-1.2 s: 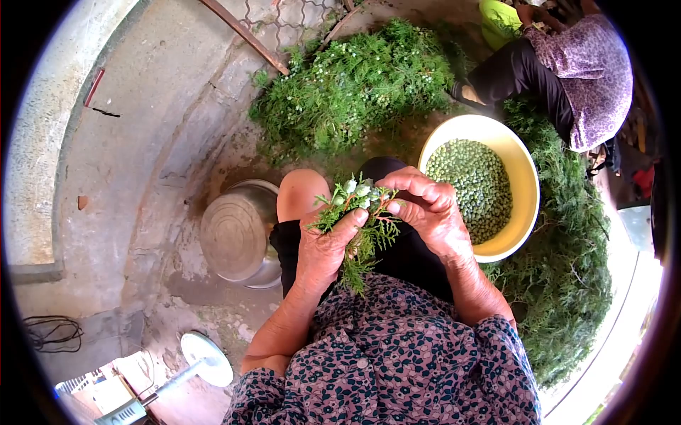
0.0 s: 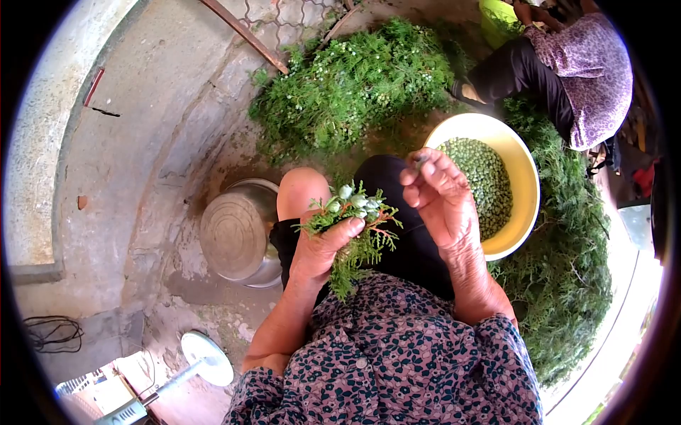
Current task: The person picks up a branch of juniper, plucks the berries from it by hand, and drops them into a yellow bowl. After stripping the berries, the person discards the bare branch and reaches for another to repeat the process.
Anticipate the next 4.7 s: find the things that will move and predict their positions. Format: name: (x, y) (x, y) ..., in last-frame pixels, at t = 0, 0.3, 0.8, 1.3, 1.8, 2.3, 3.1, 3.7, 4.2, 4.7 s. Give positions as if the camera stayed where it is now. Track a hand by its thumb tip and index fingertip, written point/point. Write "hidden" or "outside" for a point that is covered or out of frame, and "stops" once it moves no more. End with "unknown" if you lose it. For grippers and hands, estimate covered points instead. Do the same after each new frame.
left hand: (360, 221)/(366, 207) (358, 218)/(364, 203) (357, 215)/(358, 198) (355, 205)/(351, 195) (351, 209)/(352, 197) (353, 207)/(357, 200) (356, 206)/(358, 203) (364, 211)/(367, 208) (362, 209)/(365, 207) (367, 216)/(368, 213)
right hand: (428, 161)/(417, 159) (390, 196)/(374, 192) (405, 181)/(396, 176) (377, 208)/(378, 197) (380, 190)/(377, 191) (384, 194)/(380, 182) (382, 200)/(372, 194) (376, 199)/(371, 188) (413, 172)/(392, 177) (372, 205)/(367, 199)

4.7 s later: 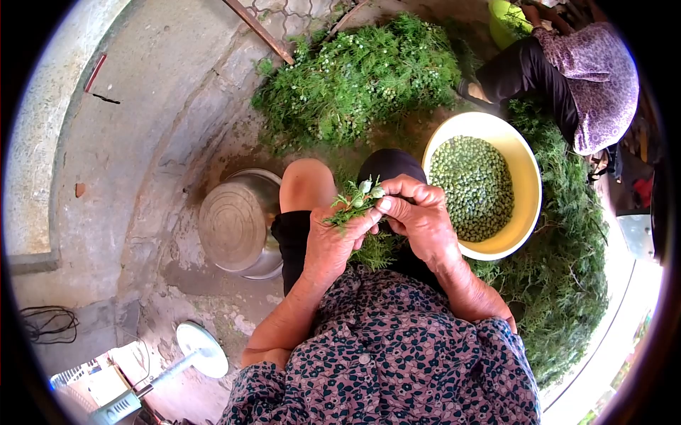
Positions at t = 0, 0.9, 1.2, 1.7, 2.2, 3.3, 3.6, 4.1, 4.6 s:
juniper sprig: (362, 216) (373, 216) (369, 222) (370, 228) (372, 231) (365, 221) (368, 229) (367, 227) (337, 204)
left hand: (376, 210)/(376, 206) (374, 199)/(386, 199) (378, 207)/(383, 216) (388, 215)/(388, 229) (389, 222)/(391, 227) (376, 208)/(374, 217) (381, 216)/(378, 217) (382, 213)/(383, 214) (289, 169)/(311, 162)
right hand: (381, 198)/(376, 192) (479, 170)/(475, 161) (390, 208)/(388, 187) (411, 183)/(400, 191) (392, 197)/(379, 198) (408, 184)/(403, 178) (386, 214)/(382, 198) (407, 188)/(394, 197) (509, 176)/(510, 165)

